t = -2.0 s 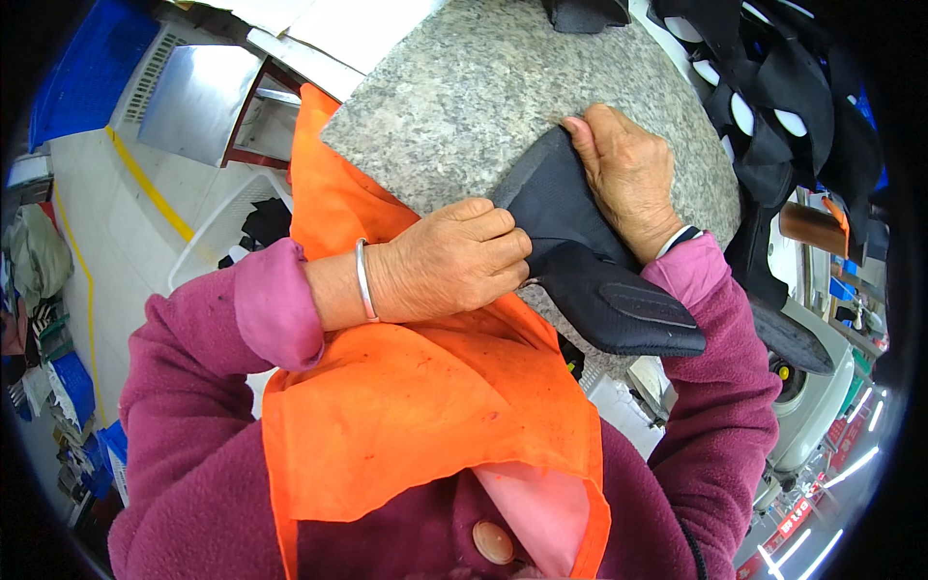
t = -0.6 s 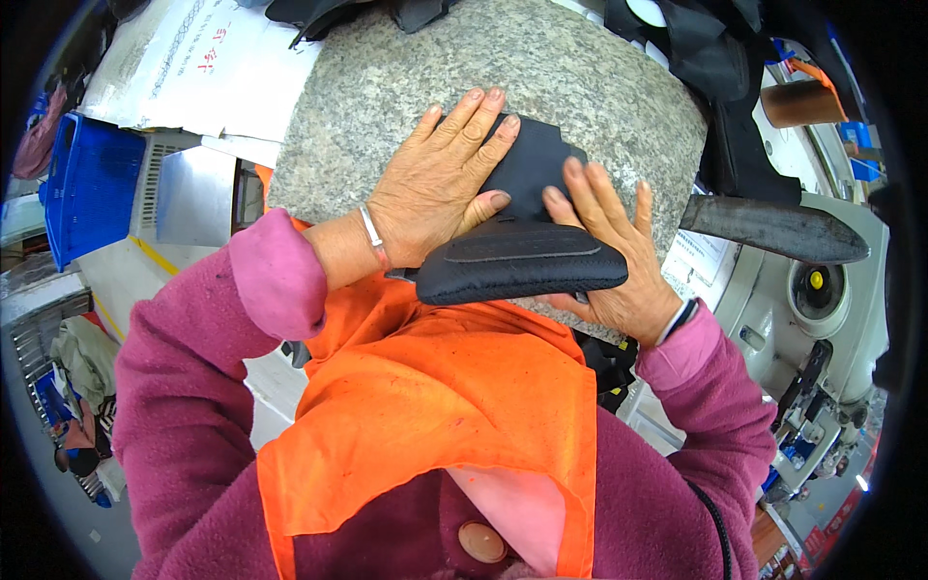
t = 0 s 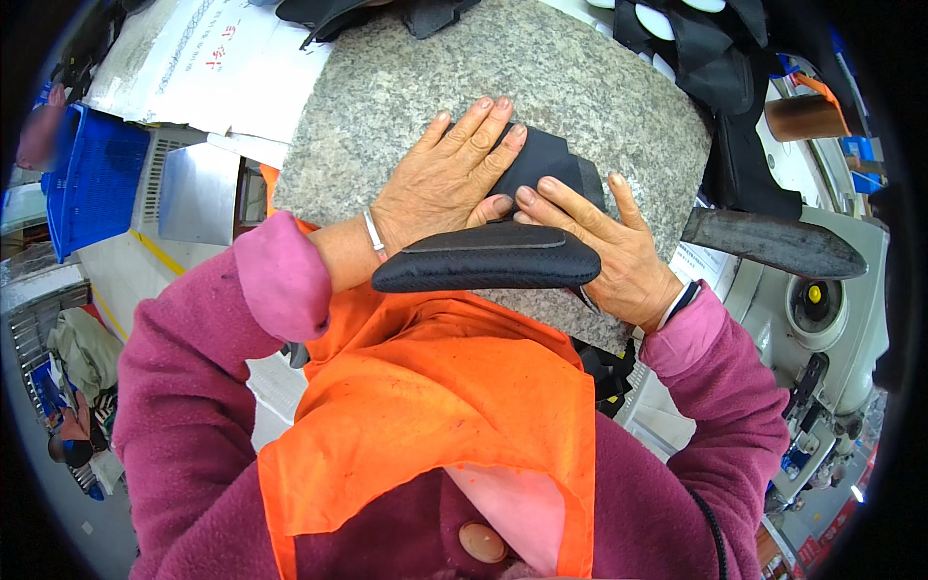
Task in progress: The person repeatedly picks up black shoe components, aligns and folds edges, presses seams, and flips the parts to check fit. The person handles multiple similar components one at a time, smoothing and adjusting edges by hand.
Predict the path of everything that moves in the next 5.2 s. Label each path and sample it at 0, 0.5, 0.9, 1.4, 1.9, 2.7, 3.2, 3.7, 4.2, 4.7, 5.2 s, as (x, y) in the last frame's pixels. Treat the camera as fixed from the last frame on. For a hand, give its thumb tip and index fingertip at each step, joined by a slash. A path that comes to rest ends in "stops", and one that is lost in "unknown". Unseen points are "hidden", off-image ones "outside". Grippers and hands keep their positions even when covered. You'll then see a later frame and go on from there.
black shoe tongue component: (515, 215) (520, 219) (517, 206) (522, 221) (524, 196) (668, 344) hidden hidden hidden hidden hidden
black shoe tongue component with white pad: (374, 10) (374, 10) (374, 10) (374, 10) (374, 10) (374, 10) (374, 10) (374, 10) outside (311, 151) (405, 400)
left hand: (507, 202)/(520, 129) (507, 213)/(524, 134) (450, 212)/(475, 130) (567, 204)/(594, 113) (535, 111)/(562, 55) (530, 380)/(569, 326) (523, 319)/(542, 317) (443, 238)/(434, 220) (311, 147)/(323, 137) (280, 154)/(307, 137) (397, 349)/(374, 348)
right hand: (565, 252)/(548, 219) (581, 285)/(564, 261) (581, 291)/(570, 271) (578, 305)/(563, 275) (561, 285)/(571, 262) (674, 425)/(697, 409) (637, 462)/(641, 462) (566, 182)/(577, 164) outside (486, 343)/(453, 274) (591, 324)/(559, 323)

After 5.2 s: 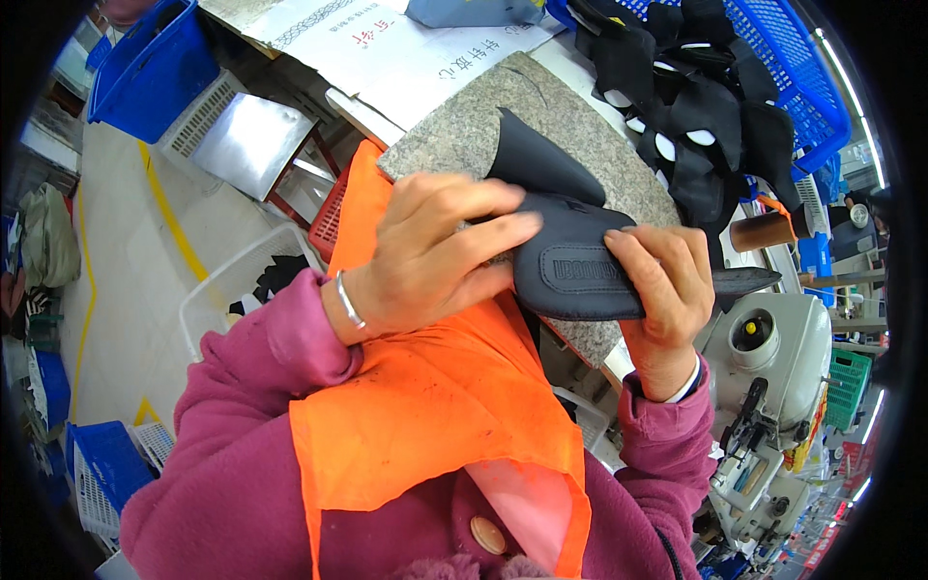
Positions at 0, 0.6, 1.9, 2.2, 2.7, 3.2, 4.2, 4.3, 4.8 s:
black shoe tongue component with white pad: (558, 232) (528, 234) (535, 262) (525, 282) (533, 272) (531, 265) (531, 249) (533, 249) (525, 246)
left hand: (502, 255)/(519, 226) (518, 269)/(528, 273) (505, 256)/(501, 274) (490, 261)/(503, 255) (521, 252)/(512, 278) (516, 235)/(504, 267) (524, 245)/(512, 273) (521, 248)/(510, 276) (471, 213)/(493, 239)
right hand: (616, 271)/(618, 233) (528, 409)/(589, 299) (536, 273)/(544, 259) (521, 326)/(520, 315) (507, 319)/(538, 280) (541, 286)/(559, 269) (544, 292)/(542, 282) (547, 294)/(545, 283) (622, 252)/(601, 250)

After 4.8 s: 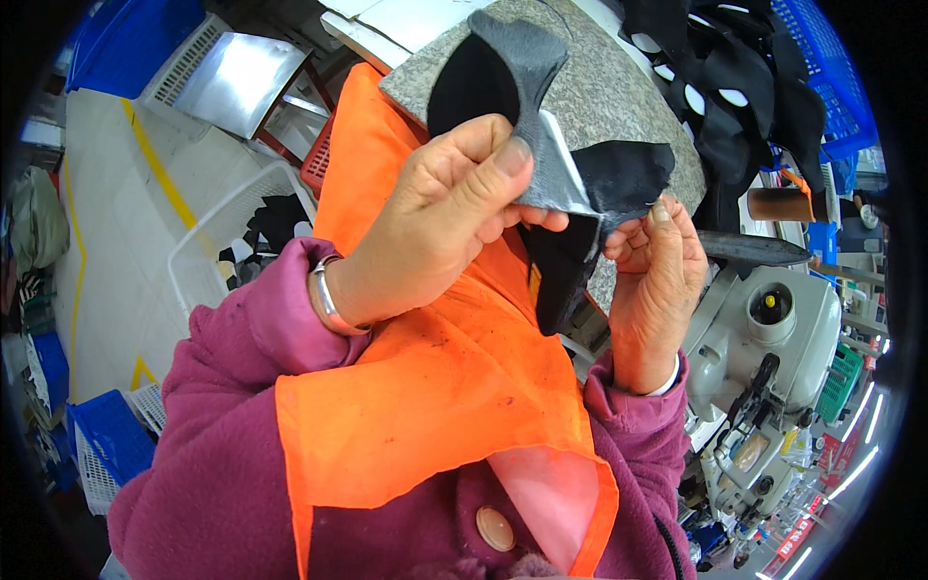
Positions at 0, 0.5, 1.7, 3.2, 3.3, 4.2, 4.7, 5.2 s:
black shoe tongue component with white pad: (563, 181) (563, 173) (572, 230) (530, 118) (530, 144) (559, 268) (547, 274) (533, 277)
left hand: (506, 134)/(531, 168) (569, 178)/(543, 200) (509, 173)/(564, 212) (475, 162)/(486, 157) (474, 160)/(487, 164) (501, 277)/(518, 263) (486, 289)/(517, 272) (482, 298)/(502, 280)
right hand: (665, 201)/(641, 196) (637, 211)/(615, 207) (716, 251)/(721, 206) (521, 229)/(599, 149) (519, 231)/(599, 150) (650, 290)/(677, 238) (569, 288)/(582, 266) (554, 274)/(561, 255)

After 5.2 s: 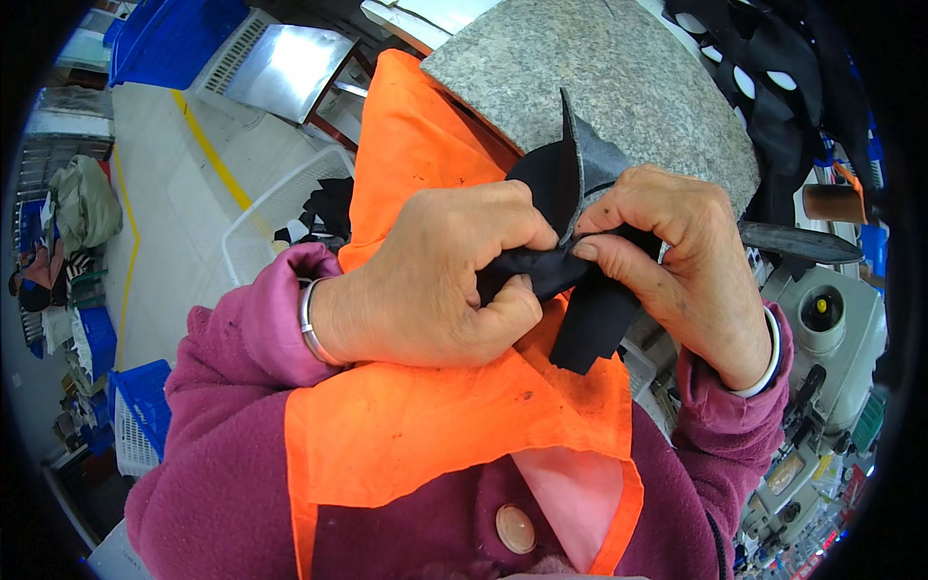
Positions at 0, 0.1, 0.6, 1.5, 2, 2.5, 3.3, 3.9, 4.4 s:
black shoe tongue component with white pad: (568, 254) (567, 251) (560, 254) (537, 254) (544, 248) (544, 247) (543, 245) (545, 257) (535, 251)
left hand: (515, 272)/(536, 255) (534, 272)/(534, 261) (530, 270)/(517, 272) (499, 267)/(494, 270) (519, 265)/(534, 213) (521, 247)/(541, 224) (522, 246)/(547, 203) (511, 252)/(547, 218) (526, 211)/(533, 201)
right hand: (591, 252)/(599, 232) (588, 250)/(595, 234) (580, 250)/(604, 224) (560, 235)/(572, 218) (560, 232)/(565, 213) (576, 212)/(585, 211) (571, 199)/(578, 190) (571, 186)/(572, 137) (571, 178)/(572, 176)

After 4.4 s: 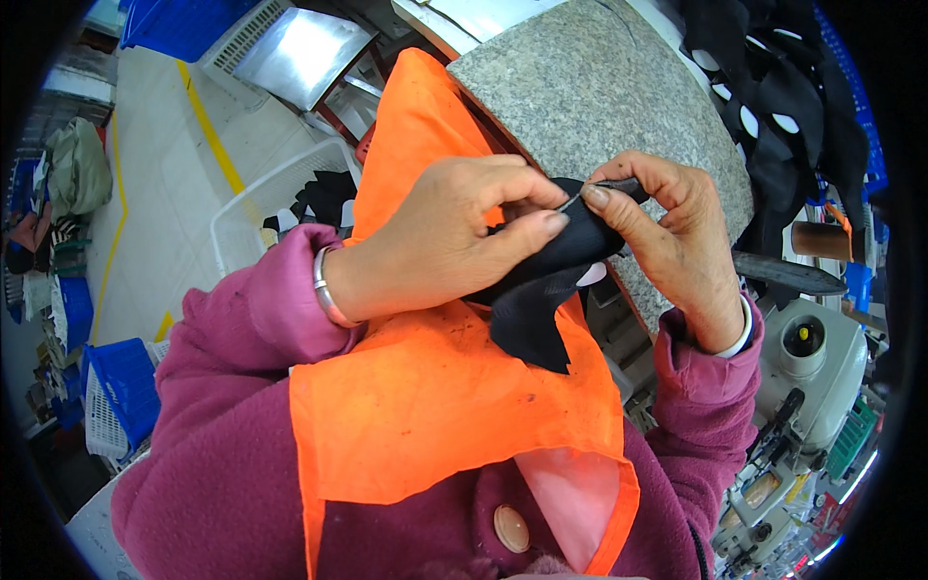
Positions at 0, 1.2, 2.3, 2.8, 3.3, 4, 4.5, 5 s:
black shoe tongue component with white pad: (551, 261) (548, 258) (604, 228) (593, 241) (568, 249) (550, 233) (550, 231) (553, 223)
left hand: (547, 222)/(553, 213) (536, 231)/(552, 226) (556, 186)/(587, 172) (575, 201)/(578, 195) (570, 221)/(577, 192) (564, 207)/(611, 129) (575, 196)/(585, 175) (581, 184)/(639, 136)
right hand: (592, 196)/(592, 194) (577, 191)/(580, 176) (634, 253)/(651, 242) (634, 245)/(649, 219) (631, 230)/(640, 219) (640, 231)/(642, 227) (630, 228)/(641, 215) (633, 221)/(638, 211)

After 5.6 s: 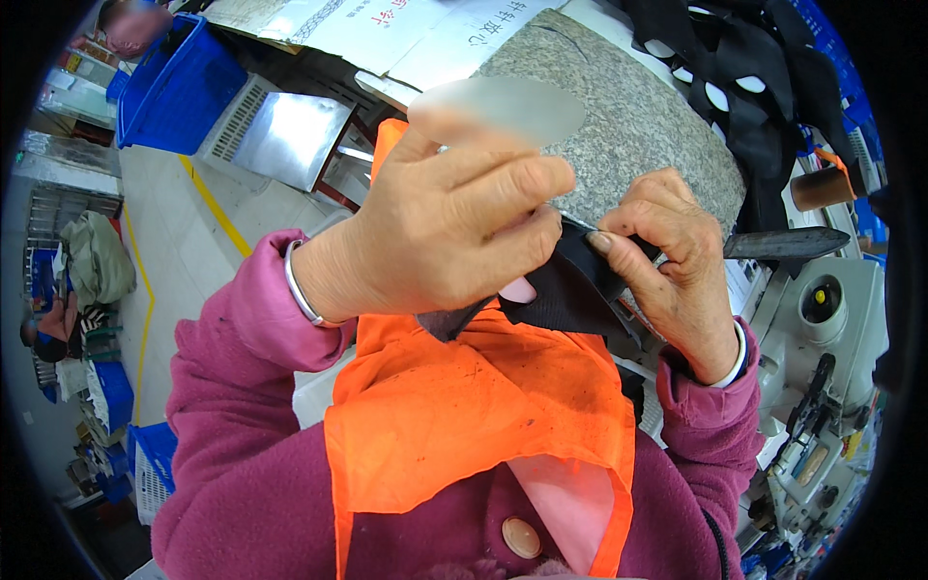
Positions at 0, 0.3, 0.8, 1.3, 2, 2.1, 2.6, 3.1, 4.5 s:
black shoe tongue component with white pad: (551, 283) (553, 282) (521, 263) (489, 247) (490, 257) (490, 257) (486, 260) (483, 266) (497, 265)
left hand: (523, 235)/(544, 218) (519, 232)/(530, 220) (513, 206)/(529, 119) (520, 167)/(526, 182) (516, 175)/(532, 191) (518, 176)/(533, 191) (515, 174)/(525, 195) (513, 185)/(522, 202) (529, 186)/(537, 199)
right hand: (603, 244)/(610, 237) (601, 243)/(609, 238) (601, 254)/(606, 242) (588, 229)/(600, 199) (549, 220)/(579, 200) (546, 221)/(575, 201) (543, 226)/(569, 211) (537, 231)/(568, 209) (560, 230)/(581, 210)

